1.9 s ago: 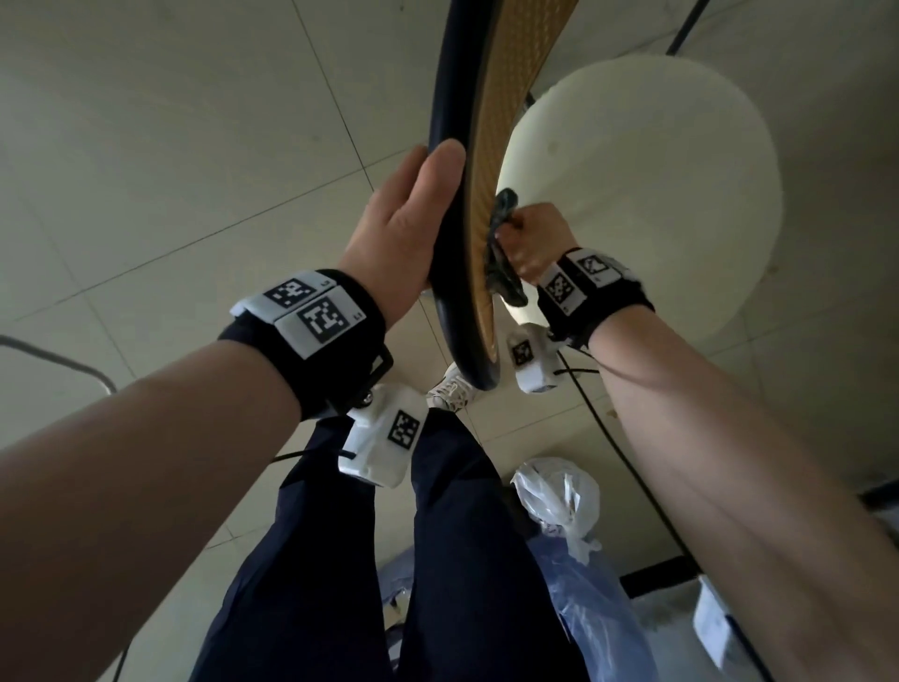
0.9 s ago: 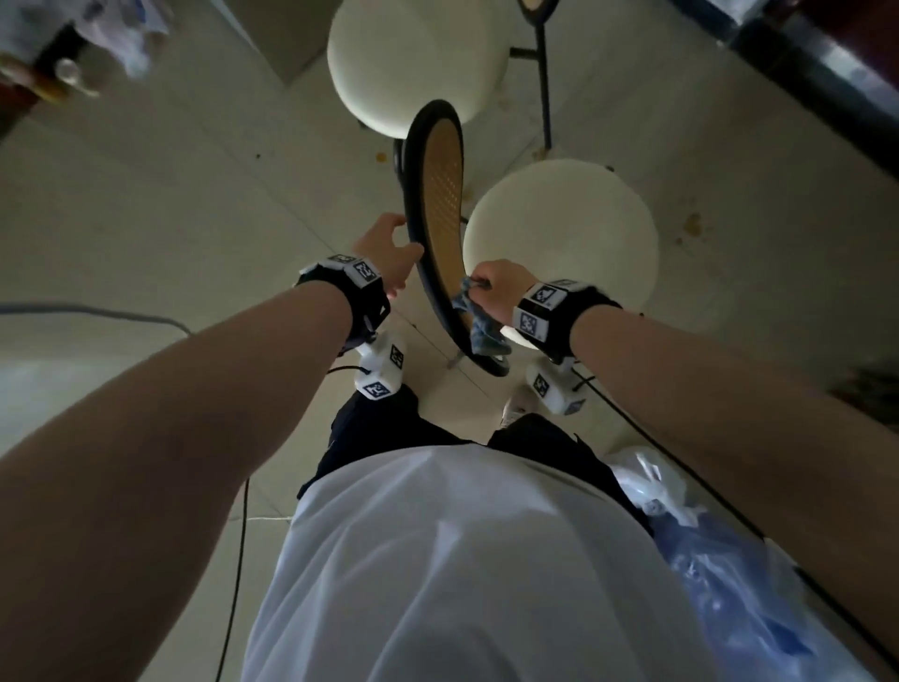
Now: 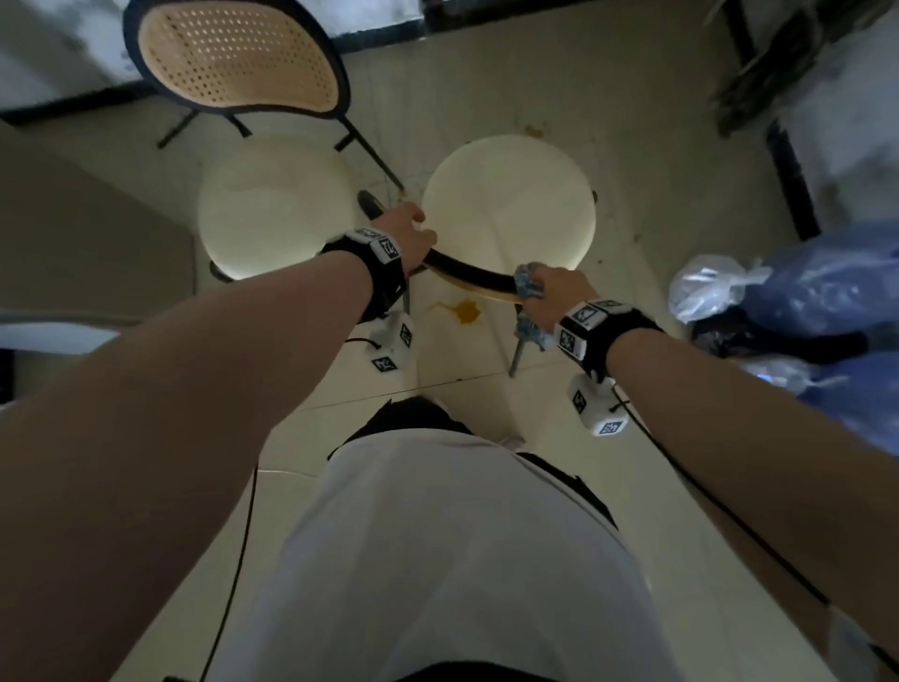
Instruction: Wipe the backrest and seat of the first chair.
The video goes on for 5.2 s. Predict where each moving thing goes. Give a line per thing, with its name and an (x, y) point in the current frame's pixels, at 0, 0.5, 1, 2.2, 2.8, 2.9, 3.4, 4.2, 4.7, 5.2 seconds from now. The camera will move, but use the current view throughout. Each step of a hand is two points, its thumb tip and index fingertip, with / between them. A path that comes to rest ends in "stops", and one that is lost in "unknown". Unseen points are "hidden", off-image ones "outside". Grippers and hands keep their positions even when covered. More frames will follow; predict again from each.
blue patterned cleaning cloth: (530, 298) (522, 339) (400, 248) (394, 235) (364, 229) (367, 227) (386, 221) (366, 239) (365, 212) (390, 226)
left hand: (431, 233)/(423, 222) (396, 227)/(401, 217) (325, 215)/(340, 199) (365, 198)/(369, 205) (367, 195)/(373, 196) (361, 201)/(365, 200) (356, 209)/(371, 199) (361, 210)/(375, 204) (369, 199)/(379, 214) (355, 210)/(387, 196)
right hand: (531, 302)/(532, 285) (517, 351)/(529, 334) (399, 249)/(419, 235) (391, 244)/(403, 239) (353, 228)/(364, 224) (356, 230)/(368, 226) (378, 235)/(382, 223) (368, 244)/(372, 241) (352, 220)/(355, 208) (379, 237)/(384, 230)

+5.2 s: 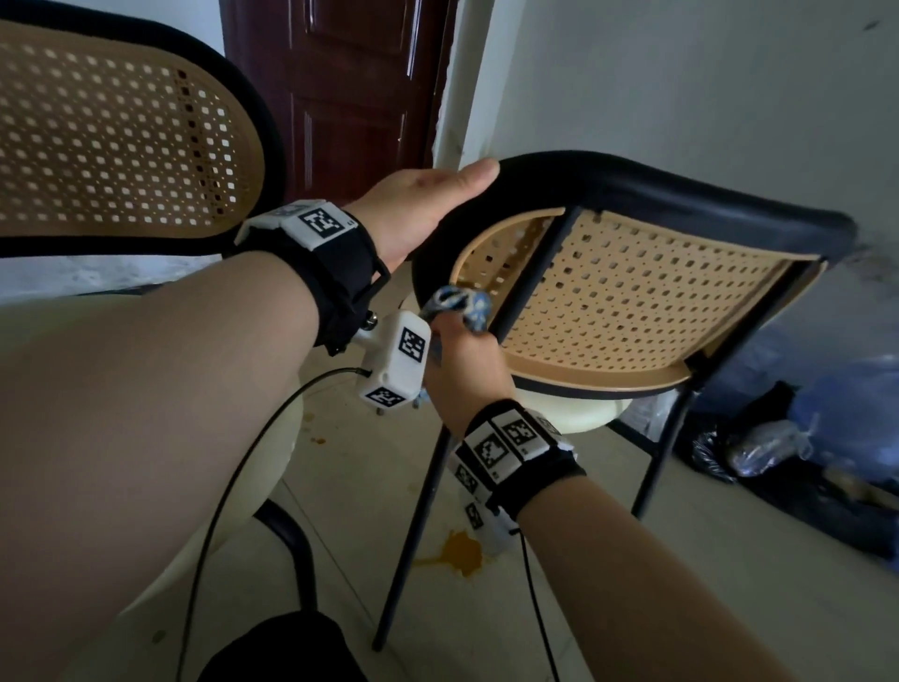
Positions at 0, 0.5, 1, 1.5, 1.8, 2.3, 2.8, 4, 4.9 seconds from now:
blue patterned cleaning cloth: (455, 307) (510, 223) (694, 231) (721, 221) (730, 252) (492, 266) (508, 251) (529, 351) (536, 354)
left hand: (504, 165)/(495, 200) (513, 164)/(501, 198) (507, 125)/(495, 196) (477, 142)/(467, 191) (482, 139)/(465, 206) (480, 138)/(457, 199) (482, 137)/(460, 201) (468, 147)/(448, 214) (538, 287)/(513, 276)
right hand: (427, 341)/(433, 326) (544, 203)/(563, 202) (752, 206)/(760, 217) (773, 186)/(776, 190) (778, 237)/(783, 239) (472, 290)/(472, 269) (505, 249)/(508, 232) (516, 357)/(536, 327) (529, 366)/(536, 338)

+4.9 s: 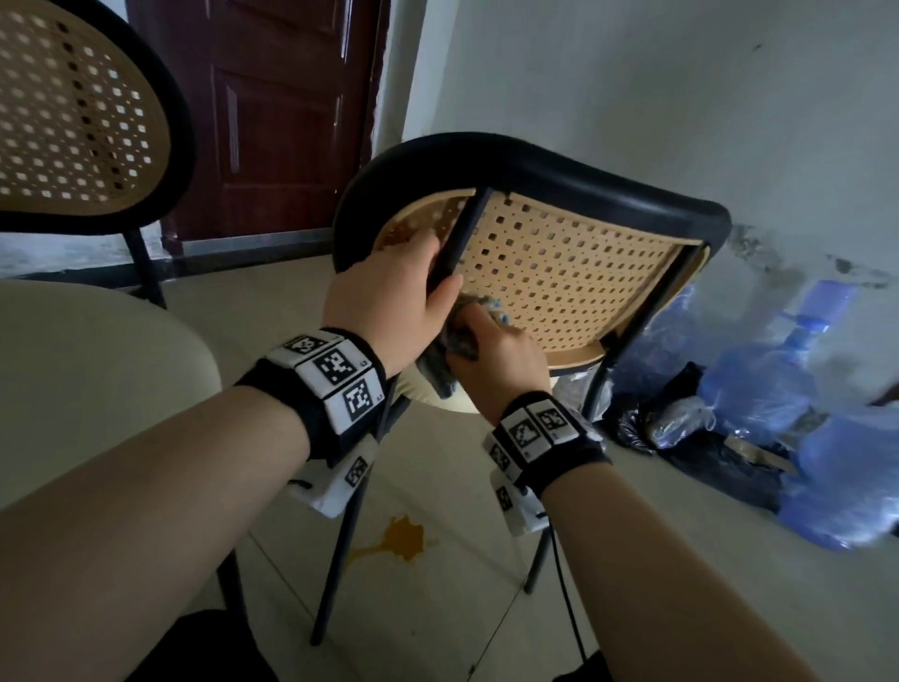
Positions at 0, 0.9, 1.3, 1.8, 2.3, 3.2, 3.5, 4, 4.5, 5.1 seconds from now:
blue patterned cleaning cloth: (461, 335) (459, 336) (488, 339) (589, 451) (573, 362) (462, 352) (476, 359) (473, 372) (476, 377) (478, 383)
left hand: (457, 267)/(434, 257) (448, 276)/(426, 260) (449, 277)/(427, 261) (447, 275)/(427, 264) (448, 276)/(425, 268) (448, 275)/(424, 265) (446, 276)/(423, 268) (452, 277)/(431, 261) (449, 275)/(420, 279) (441, 276)/(416, 281)
right hand: (454, 347)/(461, 319) (442, 345)/(432, 337) (475, 360)/(462, 352) (612, 414)/(606, 414) (608, 336)/(604, 328) (453, 383)/(455, 343) (498, 400)/(480, 344) (500, 372)/(492, 346) (504, 359)/(492, 341) (504, 356)/(493, 342)

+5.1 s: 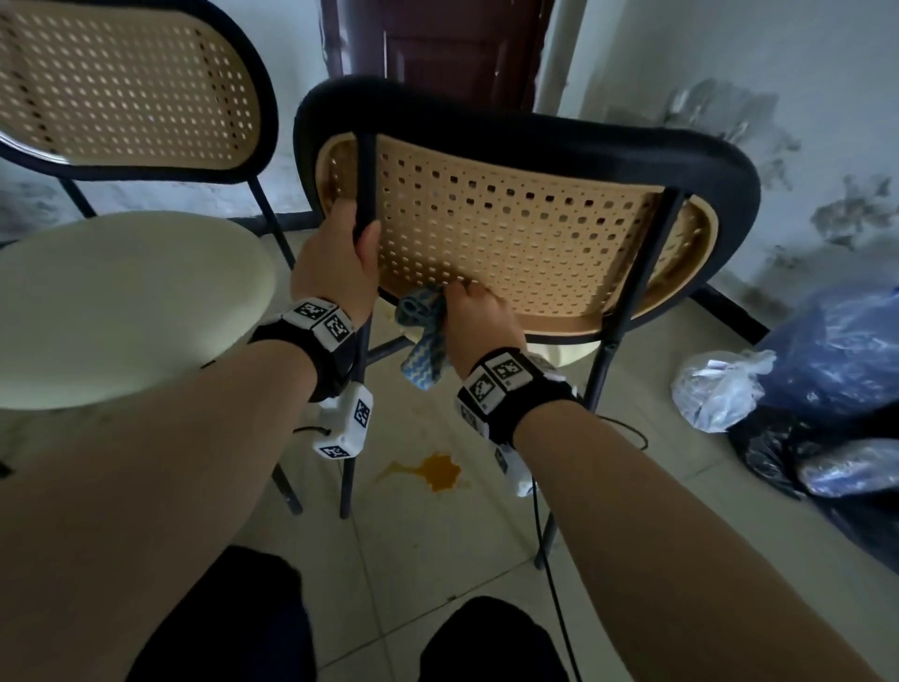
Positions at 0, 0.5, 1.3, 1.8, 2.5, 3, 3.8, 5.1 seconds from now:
blue patterned cleaning cloth: (423, 329) (445, 217) (588, 160) (571, 150) (597, 141) (715, 245) (685, 229) (628, 327)
left hand: (370, 220)/(358, 224) (375, 241)/(361, 237) (370, 226)/(351, 224) (426, 170)/(430, 127) (487, 183)/(507, 112) (475, 172)/(505, 109) (470, 177)/(501, 107) (473, 184)/(505, 109)
right hand: (454, 308)/(452, 293) (487, 212)/(488, 141) (640, 116)/(650, 113) (575, 171)/(600, 89) (613, 157)/(616, 88) (730, 252)/(730, 226) (683, 245)/(716, 209) (635, 324)/(624, 309)

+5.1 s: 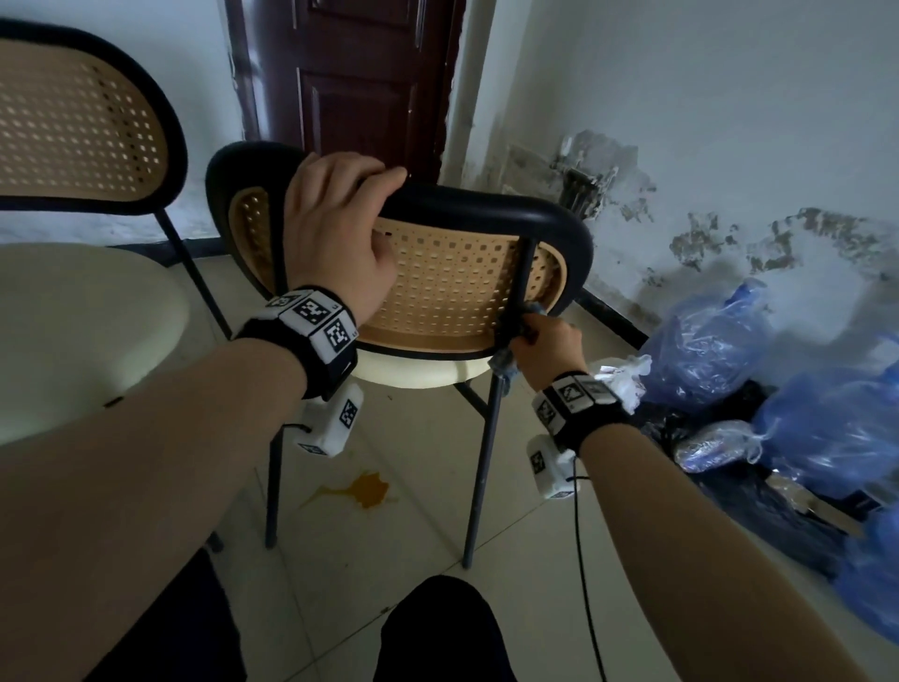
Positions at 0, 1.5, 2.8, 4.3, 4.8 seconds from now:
blue patterned cleaning cloth: (515, 342) (396, 340) (308, 315) (477, 273) (459, 342)
left hand: (371, 233)/(394, 174) (283, 251)/(273, 237) (288, 258)/(279, 222) (288, 266)/(278, 240) (281, 266)/(271, 240)
right hand: (520, 339)/(512, 327) (410, 337)/(406, 337) (318, 305)/(319, 293) (480, 276)/(507, 248) (456, 343)/(466, 335)

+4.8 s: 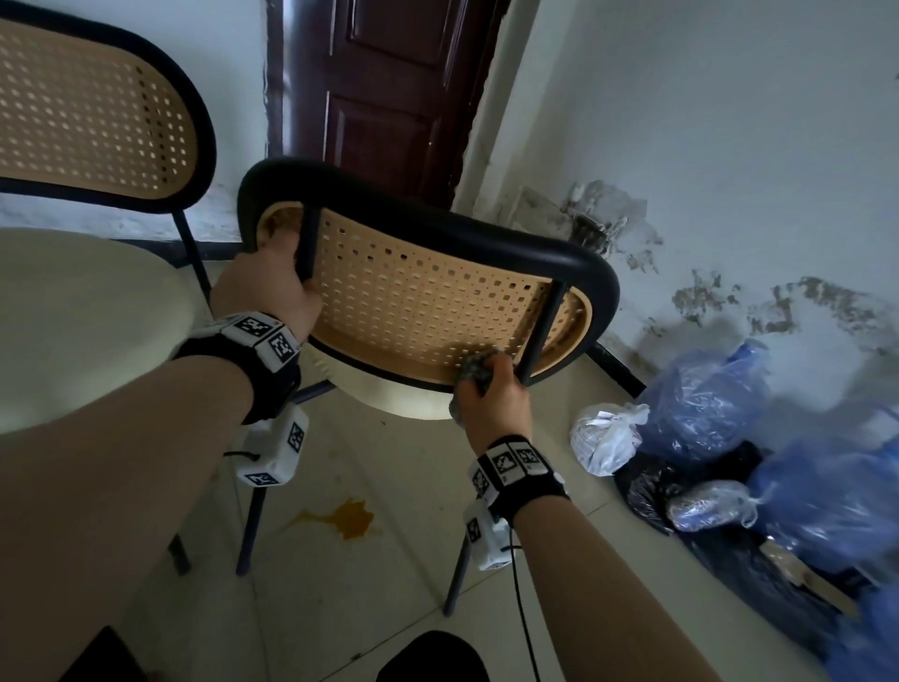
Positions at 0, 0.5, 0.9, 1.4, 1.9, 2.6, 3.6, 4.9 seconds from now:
blue patterned cleaning cloth: (473, 377) (568, 323) (531, 327) (519, 374) (480, 408) (296, 365) (269, 345) (446, 429)
left hand: (303, 282)/(297, 255) (308, 281)/(298, 252) (308, 283)/(298, 257) (311, 283)/(302, 258) (300, 292)/(299, 283) (235, 352)/(250, 339) (240, 358)/(251, 342) (400, 433)/(431, 395)
right hand: (470, 378)/(481, 371) (565, 330)/(590, 315) (537, 304)/(564, 305) (520, 355)/(537, 357) (476, 388)/(492, 390) (297, 315)/(318, 337) (283, 325)/(283, 321) (462, 404)/(465, 404)

